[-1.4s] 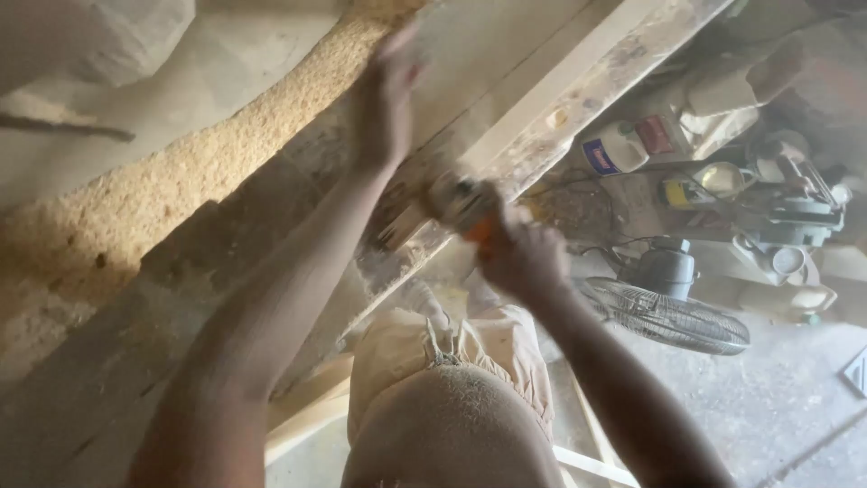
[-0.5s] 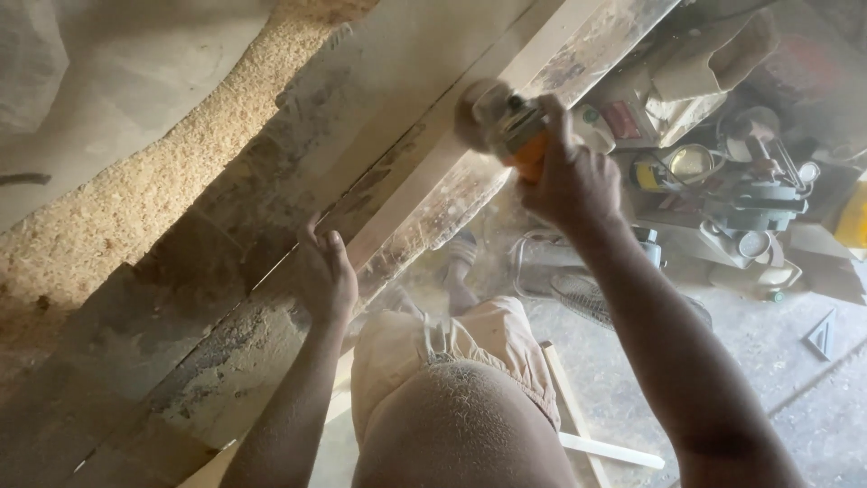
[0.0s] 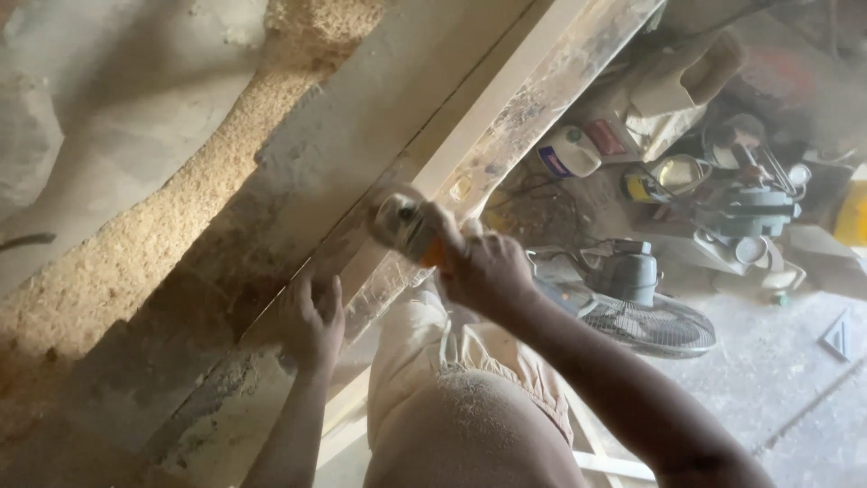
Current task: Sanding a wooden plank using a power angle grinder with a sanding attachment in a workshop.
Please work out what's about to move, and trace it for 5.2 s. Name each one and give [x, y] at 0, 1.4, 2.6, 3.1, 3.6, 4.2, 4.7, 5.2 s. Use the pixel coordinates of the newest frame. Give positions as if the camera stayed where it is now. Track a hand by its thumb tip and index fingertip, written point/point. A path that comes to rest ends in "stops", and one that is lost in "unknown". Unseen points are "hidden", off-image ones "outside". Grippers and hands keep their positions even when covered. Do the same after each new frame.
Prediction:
orange angle grinder: [420, 236] [578, 41] outside outside [659, 33] [569, 217] [365, 349] [354, 365]
long pale wooden plank: [454, 146] [519, 64] [519, 44] [524, 31] [491, 57] [519, 88] [512, 103] [490, 126]
left hand: [337, 278]/[320, 272] [473, 71]/[468, 57] [473, 66]/[454, 60] [458, 56]/[441, 57] [410, 221]/[386, 182] [351, 192]/[378, 178] [443, 189]/[458, 162] [446, 197]/[461, 158]
right hand: [443, 260]/[433, 201] [597, 96]/[604, 18] outside outside [690, 42]/outside [570, 259]/[596, 187] [385, 372]/[359, 317] [374, 360]/[353, 329]

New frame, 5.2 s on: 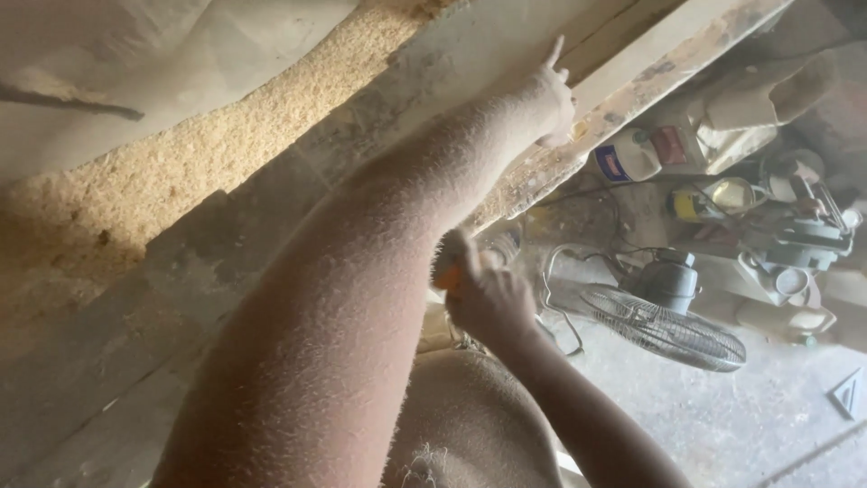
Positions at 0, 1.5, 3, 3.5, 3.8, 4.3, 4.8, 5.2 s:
orange angle grinder: [451, 271] [527, 177] [719, 32] [588, 108] [727, 24] [672, 43] outside outside
long pale wooden plank: [616, 75] [591, 85] [609, 61] [593, 79] [594, 71] [601, 60] [653, 20] [648, 21]
left hand: [552, 139]/[570, 107] [424, 173]/[410, 146] [433, 185]/[405, 171] [426, 192]/[411, 172] [455, 213]/[421, 189] [462, 120]/[436, 115] [616, 11]/[581, 3] [603, 24]/[587, 3]
right hand: [470, 271]/[459, 235] [530, 226]/[541, 209] [713, 83]/outside [609, 135]/[612, 85] [731, 71]/outside [698, 67]/[698, 72] [752, 27]/outside outside

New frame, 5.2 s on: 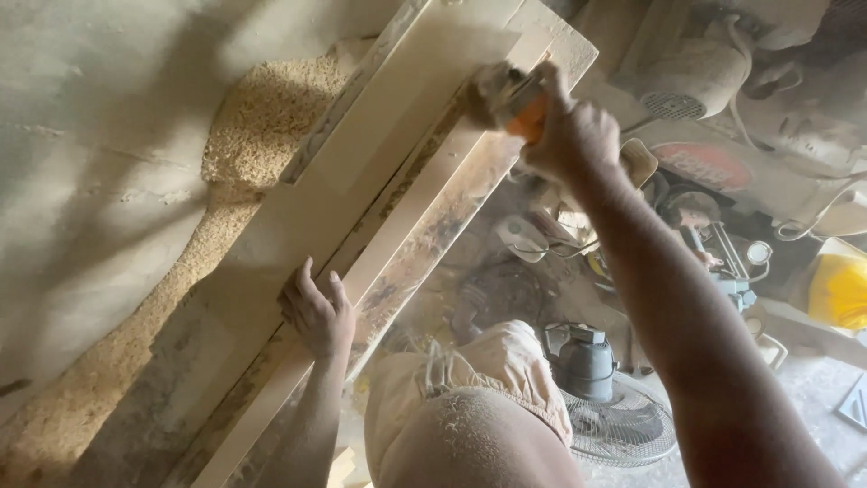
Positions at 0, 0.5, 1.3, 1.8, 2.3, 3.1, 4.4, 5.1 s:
orange angle grinder: [520, 106] [478, 163] [503, 130] [485, 151] [411, 326] outside outside [323, 414]
long pale wooden plank: [379, 248] [391, 236] [393, 223] [386, 231] [388, 225] [362, 310] [340, 339] [297, 380]
left hand: [329, 275]/[309, 262] [328, 278]/[310, 262] [326, 280]/[302, 263] [309, 307]/[281, 287] [262, 435]/[228, 435] [316, 366]/[349, 335] [312, 407]/[343, 347] [179, 478]/[190, 425]
right hand: [540, 156]/[540, 70] [501, 189]/[490, 131] [532, 161]/[522, 90] [514, 169]/[509, 141] [435, 351]/[418, 299] outside outside [336, 444]/[329, 402]

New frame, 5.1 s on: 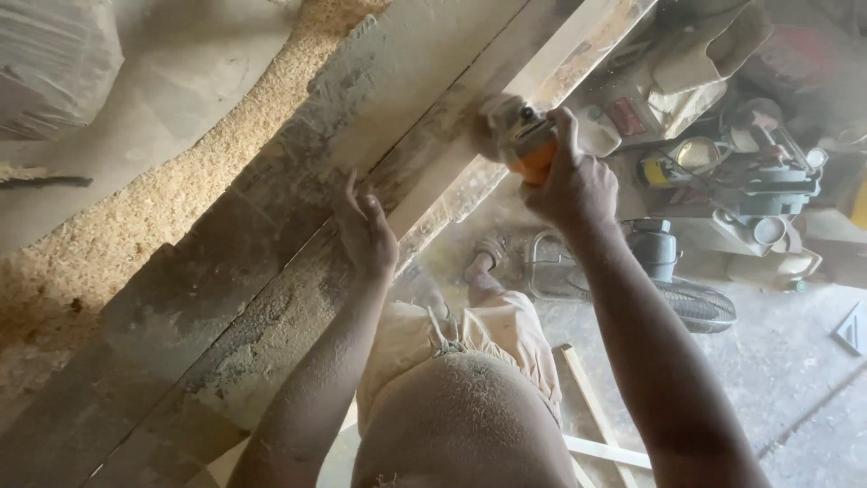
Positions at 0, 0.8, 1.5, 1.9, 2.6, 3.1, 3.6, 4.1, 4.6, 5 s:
orange angle grinder: [528, 146] [588, 83] [525, 123] [585, 62] outside [566, 63] outside outside outside outside
long pale wooden plank: [515, 95] [531, 88] [534, 77] [527, 80] [538, 70] [555, 45] [586, 11] [578, 15] [582, 7] [574, 13]
left hand: [366, 201]/[354, 172] [376, 215]/[359, 183] [377, 207]/[361, 190] [380, 218]/[356, 193] [390, 208]/[382, 202] [414, 126]/[397, 124] [543, 9]/outside [545, 6]/[516, 5] [537, 22]/[520, 8] [533, 24]/[514, 17]
right hand: [529, 189]/[547, 123] [580, 129]/[613, 59] [539, 169]/[543, 100] [582, 115]/[606, 37] [679, 24]/outside [595, 86]/[593, 36] outside outside outside outside

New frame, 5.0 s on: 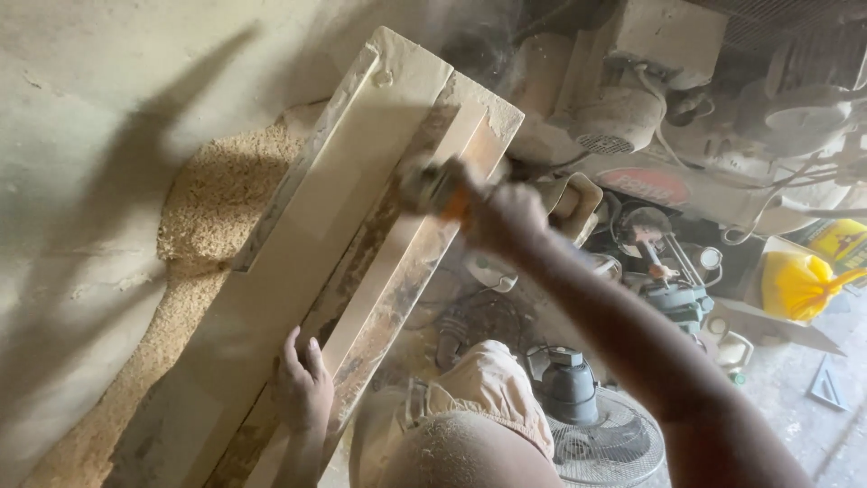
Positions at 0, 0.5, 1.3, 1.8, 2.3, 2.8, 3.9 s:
orange angle grinder: [444, 194] [497, 111] [382, 368] [451, 435] outside outside outside
long pale wooden plank: [360, 301] [361, 295] [357, 292] [340, 328] [333, 372] [321, 392] [306, 410]
left hand: [311, 341]/[297, 330] [310, 340]/[298, 329] [268, 460]/[232, 453] [286, 468]/[266, 455] [285, 429]/[310, 409] [297, 455]/[321, 413] outside/[303, 415]
right hand: [466, 211]/[457, 163] [517, 150]/[515, 79] [404, 388]/[384, 335] [435, 485]/[470, 411] outside outside outside

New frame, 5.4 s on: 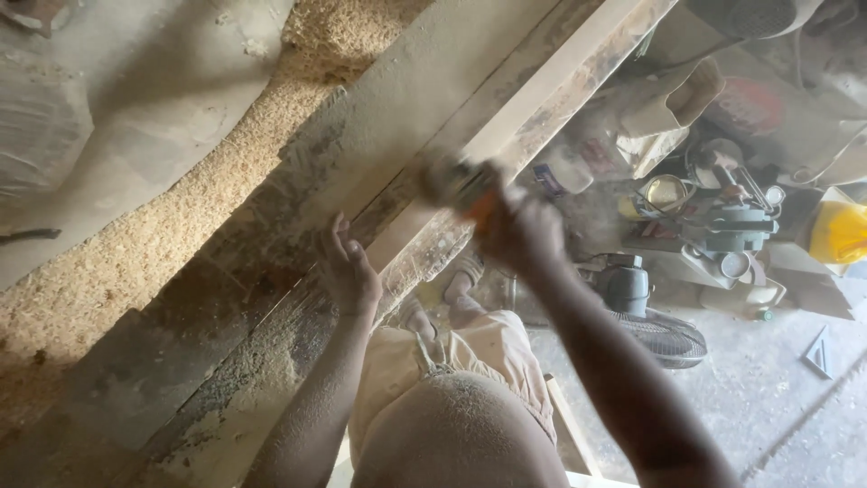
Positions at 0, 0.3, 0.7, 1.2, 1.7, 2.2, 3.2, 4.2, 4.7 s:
orange angle grinder: [469, 194] [424, 231] [558, 98] [487, 175] [622, 54] [541, 108] [648, 0] outside outside
long pale wooden plank: [501, 129] [487, 140] [480, 148] [488, 135] [511, 111] [507, 121] [537, 78] [564, 51] [557, 64]
left hand: [351, 246]/[344, 216] [345, 250]/[333, 215] [361, 242]/[348, 218] [354, 209]/[353, 208] [432, 154]/[415, 150] [432, 151]/[416, 150] [497, 61]/[476, 78] [544, 33]/[495, 62] [537, 42]/[494, 63]
right hand: [485, 241]/[489, 188] [449, 272]/[438, 222] [575, 137]/[587, 69] [508, 211]/[507, 170] [621, 101]/[650, 31] [560, 132]/[563, 73] [667, 42]/outside [682, 1]/outside outside

